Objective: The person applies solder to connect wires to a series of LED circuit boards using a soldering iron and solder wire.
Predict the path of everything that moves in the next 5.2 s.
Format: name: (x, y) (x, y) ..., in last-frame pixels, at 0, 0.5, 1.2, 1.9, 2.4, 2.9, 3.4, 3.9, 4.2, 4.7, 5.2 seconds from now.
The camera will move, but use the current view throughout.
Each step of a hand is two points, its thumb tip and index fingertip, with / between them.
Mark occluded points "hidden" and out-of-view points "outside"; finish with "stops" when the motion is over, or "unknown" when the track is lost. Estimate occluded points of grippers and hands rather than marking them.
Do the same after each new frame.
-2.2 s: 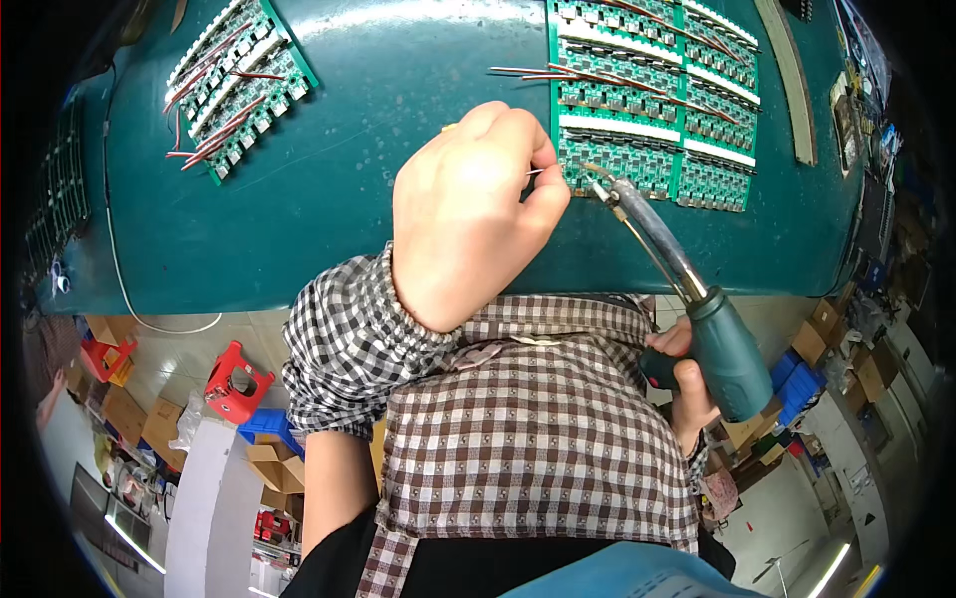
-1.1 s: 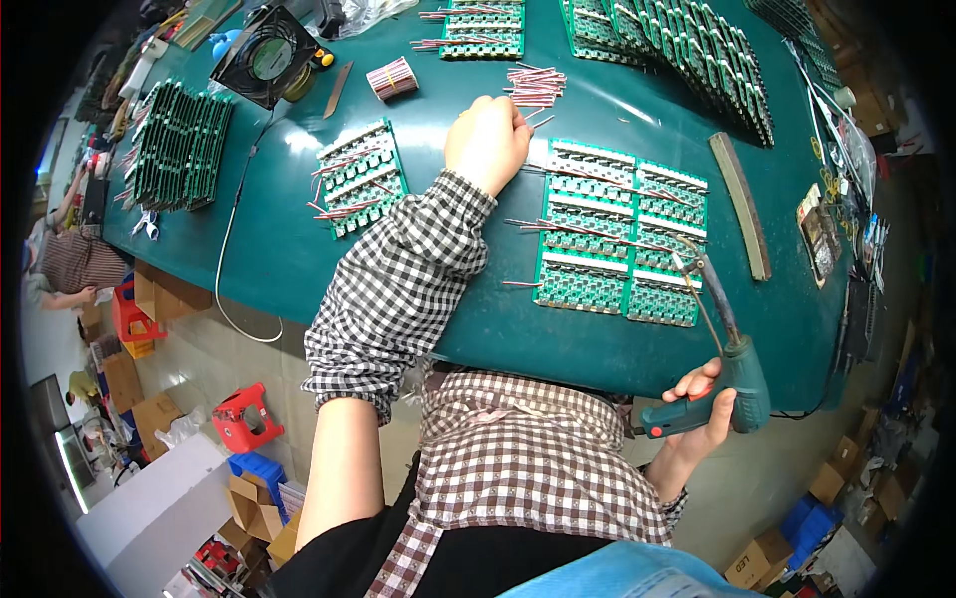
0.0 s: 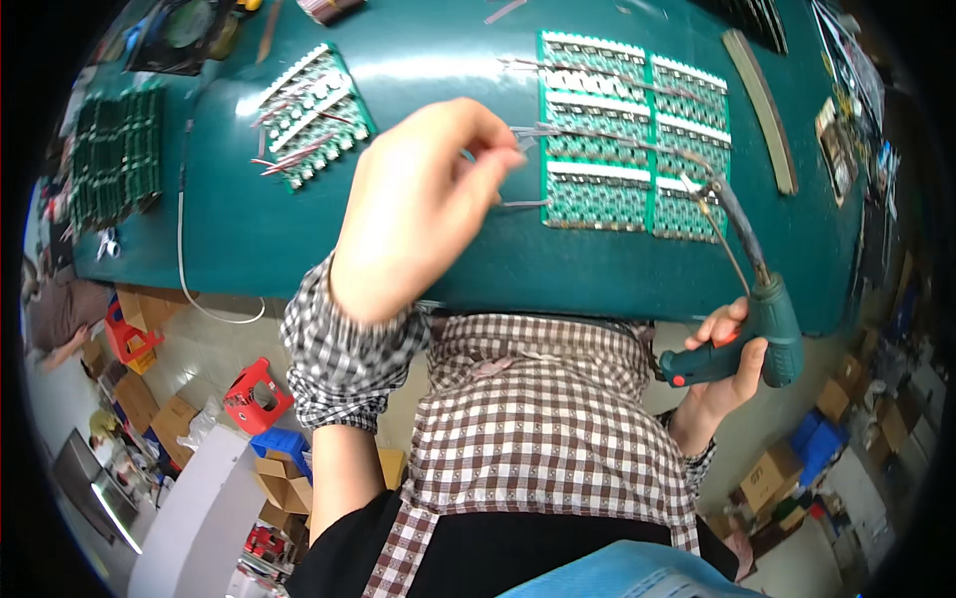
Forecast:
green soldering gun: (768, 318) (755, 337) (737, 346) (747, 272) (790, 246) (802, 249) (801, 244) (799, 254) (763, 293) (741, 307) (743, 310)
short red and white wire: (521, 147) (554, 202) (542, 205) hidden hidden hidden hidden hidden (600, 177) (612, 174) (604, 173)
left hand: (501, 157)/(496, 153) (540, 200)/(539, 192) (547, 205)/(545, 201) (553, 207)/(550, 200) (563, 206)/(554, 201) (564, 210)/(557, 205) (561, 212)/(556, 206) (545, 194)/(547, 185) (575, 187)/(593, 177) (623, 172)/(630, 166) (611, 172)/(622, 165)
right hand: (765, 344)/(734, 301) (750, 362)/(723, 317) (716, 376)/(692, 336) (742, 294)/(714, 262) (806, 249)/(782, 224) (817, 266)/(794, 238) (815, 265)/(791, 233) (806, 265)/(776, 235) (768, 323)/(726, 281) (736, 341)/(694, 289) (742, 339)/(698, 296)

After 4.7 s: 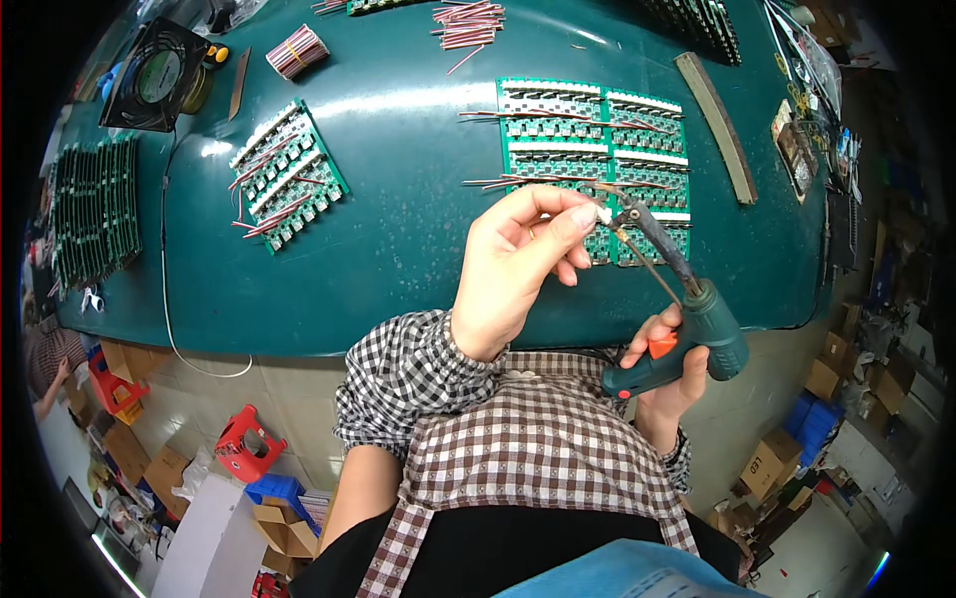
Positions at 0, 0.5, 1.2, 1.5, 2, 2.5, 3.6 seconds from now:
green soldering gun: (708, 321) (711, 324) (852, 348) (826, 272) (770, 329) (730, 335) (697, 350)
short red and white wire: (575, 217) (567, 216) (484, 251) (452, 265) (488, 247) (515, 249) hidden
left hand: (585, 215)/(591, 207) (573, 216)/(584, 206) (493, 248)/(493, 242) (476, 261)/(475, 253) (506, 246)/(501, 242) (519, 250)/(515, 247) unknown
right hand: (706, 354)/(662, 310) (712, 351)/(666, 316) (849, 326)/(842, 305) (820, 256)/(816, 247) (766, 352)/(742, 306) (715, 361)/(697, 318) (672, 374)/(664, 335)

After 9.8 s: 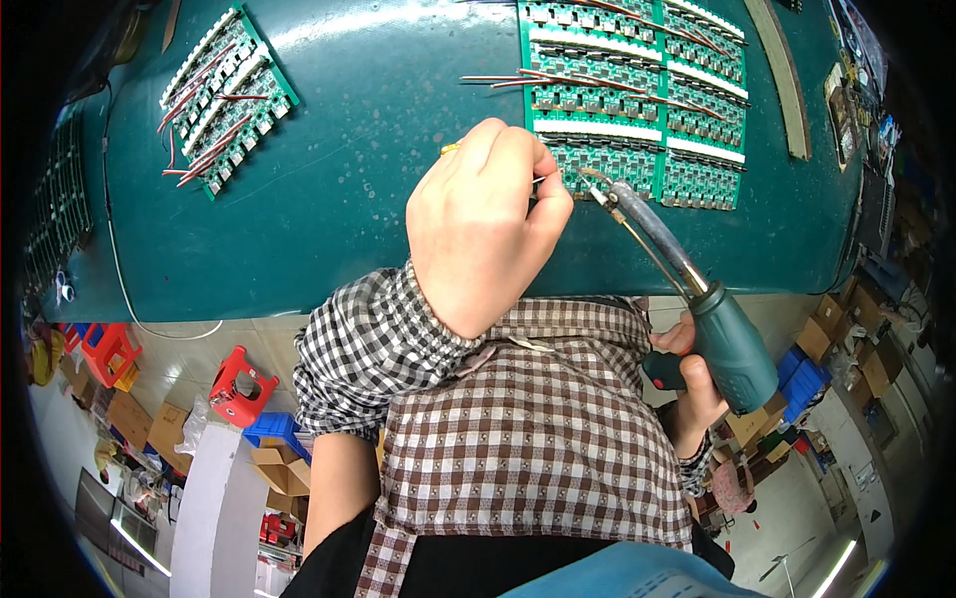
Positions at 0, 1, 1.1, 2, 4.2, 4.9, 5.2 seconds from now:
green soldering gun: (724, 336) (770, 308) (771, 300) (764, 313) (728, 332) stops
short red and white wire: (522, 174) (488, 163) (488, 163) (488, 163) hidden hidden hidden
short red and white wire: hidden outside outside hidden (550, 175) stops
right hand: (685, 365)/(687, 311) (756, 331)/(733, 279) (756, 326)/(732, 276) (745, 338)/(726, 281) (690, 361)/(684, 317) (686, 353)/(680, 325) (690, 358)/(684, 326)

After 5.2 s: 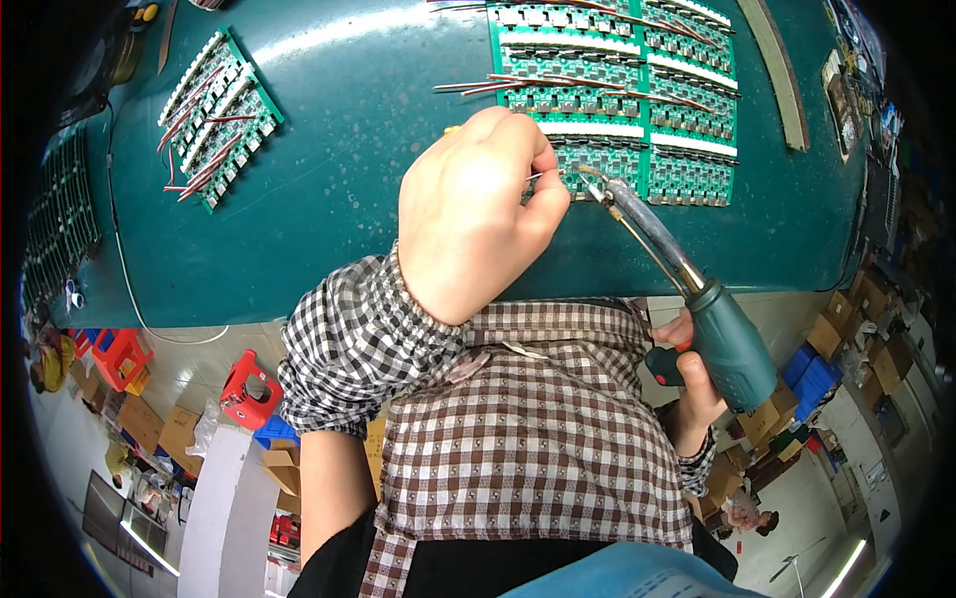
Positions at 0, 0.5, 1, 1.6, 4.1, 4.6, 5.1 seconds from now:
short red and white wire: (535, 176) (536, 174) (536, 175) (537, 175) (542, 174) (543, 175) (553, 169)
left hand: (533, 171)/(530, 167) (538, 173)/(533, 166) (536, 170)/(533, 166) (537, 170)/(534, 166) (544, 169)/(537, 163) (544, 169)/(538, 166) (553, 164)/(548, 161)
right hand: (683, 358)/(678, 325) (680, 355)/(676, 322) (678, 352)/(676, 321) (676, 360)/(690, 307) (681, 356)/(678, 325) (679, 353)/(676, 323) (697, 361)/(691, 318)

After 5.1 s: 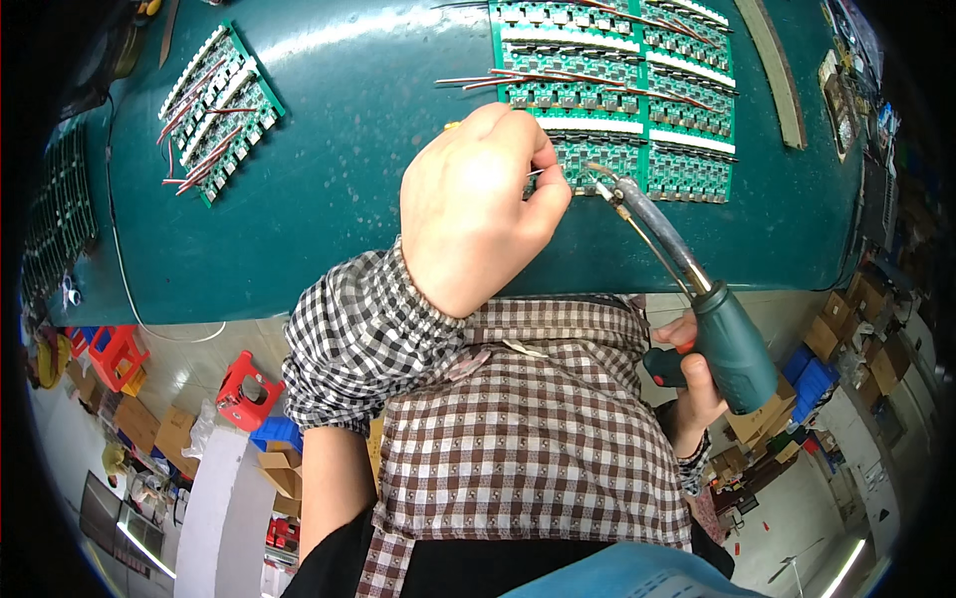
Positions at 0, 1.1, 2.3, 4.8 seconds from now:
green soldering gun: (726, 336) (793, 305) (716, 334) (711, 339)
short red and white wire: (536, 172) (517, 178) (525, 184) (530, 184)
left hand: (537, 167)/(532, 163) (519, 174)/(513, 169) (525, 174)/(522, 175) (526, 174)/(523, 175)
right hand: (687, 362)/(681, 319) (787, 327)/(766, 271) (679, 364)/(679, 304) (669, 364)/(675, 311)

